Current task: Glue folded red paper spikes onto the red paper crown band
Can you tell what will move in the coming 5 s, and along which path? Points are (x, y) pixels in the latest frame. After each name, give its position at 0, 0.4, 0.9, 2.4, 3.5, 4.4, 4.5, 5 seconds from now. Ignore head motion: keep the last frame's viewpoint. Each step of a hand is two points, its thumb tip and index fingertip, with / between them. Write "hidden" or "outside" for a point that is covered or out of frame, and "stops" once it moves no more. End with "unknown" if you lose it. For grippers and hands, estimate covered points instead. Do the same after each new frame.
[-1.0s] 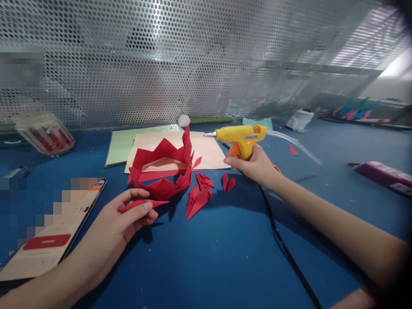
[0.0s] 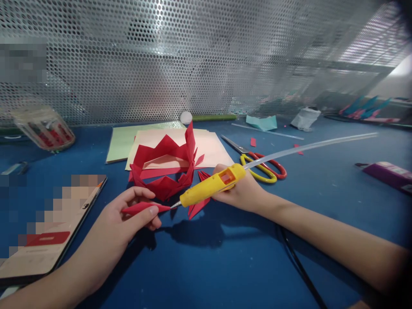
yellow hot glue gun: (216, 184) (216, 184) (216, 183) (214, 187) (214, 189) (214, 190) stops

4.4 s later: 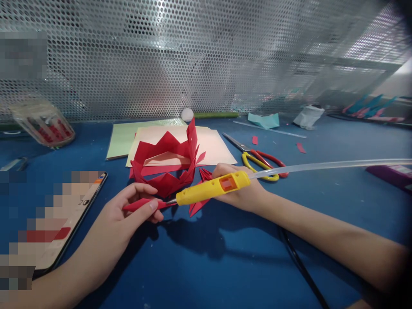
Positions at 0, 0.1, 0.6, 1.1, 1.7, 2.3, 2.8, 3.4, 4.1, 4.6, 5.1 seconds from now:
right hand: (205, 189)/(217, 186) (205, 190)/(217, 187) (206, 190)/(219, 188) (206, 187)/(219, 185) (207, 186)/(221, 184) (209, 183)/(222, 184) stops

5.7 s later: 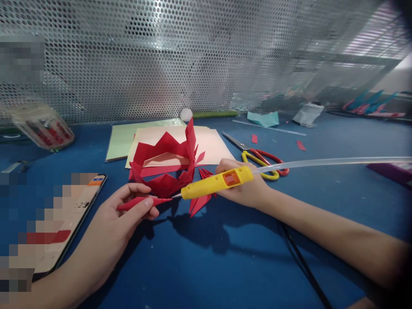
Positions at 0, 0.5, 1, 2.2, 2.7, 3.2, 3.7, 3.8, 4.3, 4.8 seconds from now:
yellow hot glue gun: (219, 182) (225, 199) (265, 120) (277, 144) stops
large folded red paper spike: (142, 201) (106, 173) (117, 100) (156, 145) (162, 153) (165, 156) stops
left hand: (156, 193)/(149, 190) (136, 172)/(112, 168) (157, 109)/(143, 114) (161, 149)/(173, 146) (167, 162)/(178, 156) (173, 165)/(179, 162) (174, 169)/(180, 166) (173, 168)/(181, 165) (176, 167)/(179, 168) (178, 168)/(178, 169)
right hand: (211, 182)/(221, 182) (218, 203)/(222, 193) (253, 132)/(254, 135) (168, 179)/(174, 175) (168, 177)/(175, 175) stops

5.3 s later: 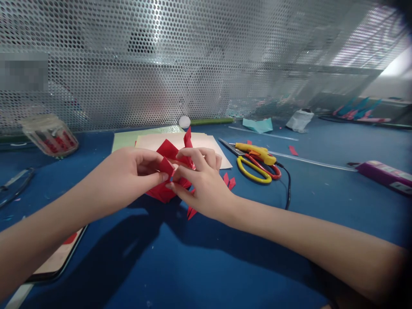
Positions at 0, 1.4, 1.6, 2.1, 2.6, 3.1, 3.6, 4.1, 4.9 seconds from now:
large folded red paper spike: (166, 167) (165, 166) (165, 166) (168, 169) (176, 165) (183, 161) stops
small folded red paper spike: hidden (198, 162) (198, 162) (198, 162) (198, 162) (211, 148) (189, 242) (183, 247) (161, 222)
left hand: (170, 173)/(177, 174) (172, 182)/(169, 188) (169, 182)/(167, 188) (170, 178)/(170, 184) unknown
right hand: (172, 181)/(174, 181) (207, 143)/(205, 149) (202, 153)/(198, 154) (194, 163)/(195, 164) (208, 158)/(201, 153) (209, 148)/(206, 152) (199, 257)/(193, 249) (191, 246)/(192, 248) (256, 154)/(281, 161)

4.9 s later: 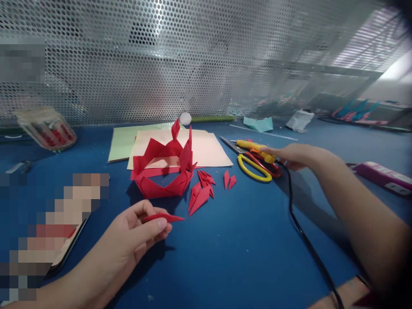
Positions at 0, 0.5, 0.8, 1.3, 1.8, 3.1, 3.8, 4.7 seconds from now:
yellow hot glue gun: (259, 150) (266, 121) (236, 146) (217, 174) (213, 179) (216, 178) (216, 178) (223, 174)
small folded red paper spike: (164, 218) (162, 209) (162, 205) (163, 209) (162, 209) (163, 209) (163, 209) (167, 212)
right hand: (257, 153)/(282, 160) (254, 141)/(252, 141) (225, 167)/(230, 163) (211, 181)/(216, 180) (207, 186)/(213, 184) (209, 183)/(217, 182) (209, 184)/(216, 180) (212, 181)/(221, 179)

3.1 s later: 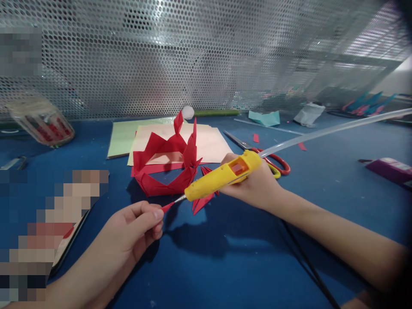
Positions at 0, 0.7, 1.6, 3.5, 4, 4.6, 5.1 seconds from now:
yellow hot glue gun: (224, 175) (224, 175) (233, 171) hidden (270, 140) stops
small folded red paper spike: (165, 209) (165, 209) (169, 212) hidden (167, 177) hidden hidden
left hand: (164, 211)/(161, 217) (164, 211)/(160, 218) (173, 212)/(170, 214) (163, 146)/(167, 157) (171, 168)/(175, 175) (172, 178)/(172, 187) (171, 191)/(178, 169)

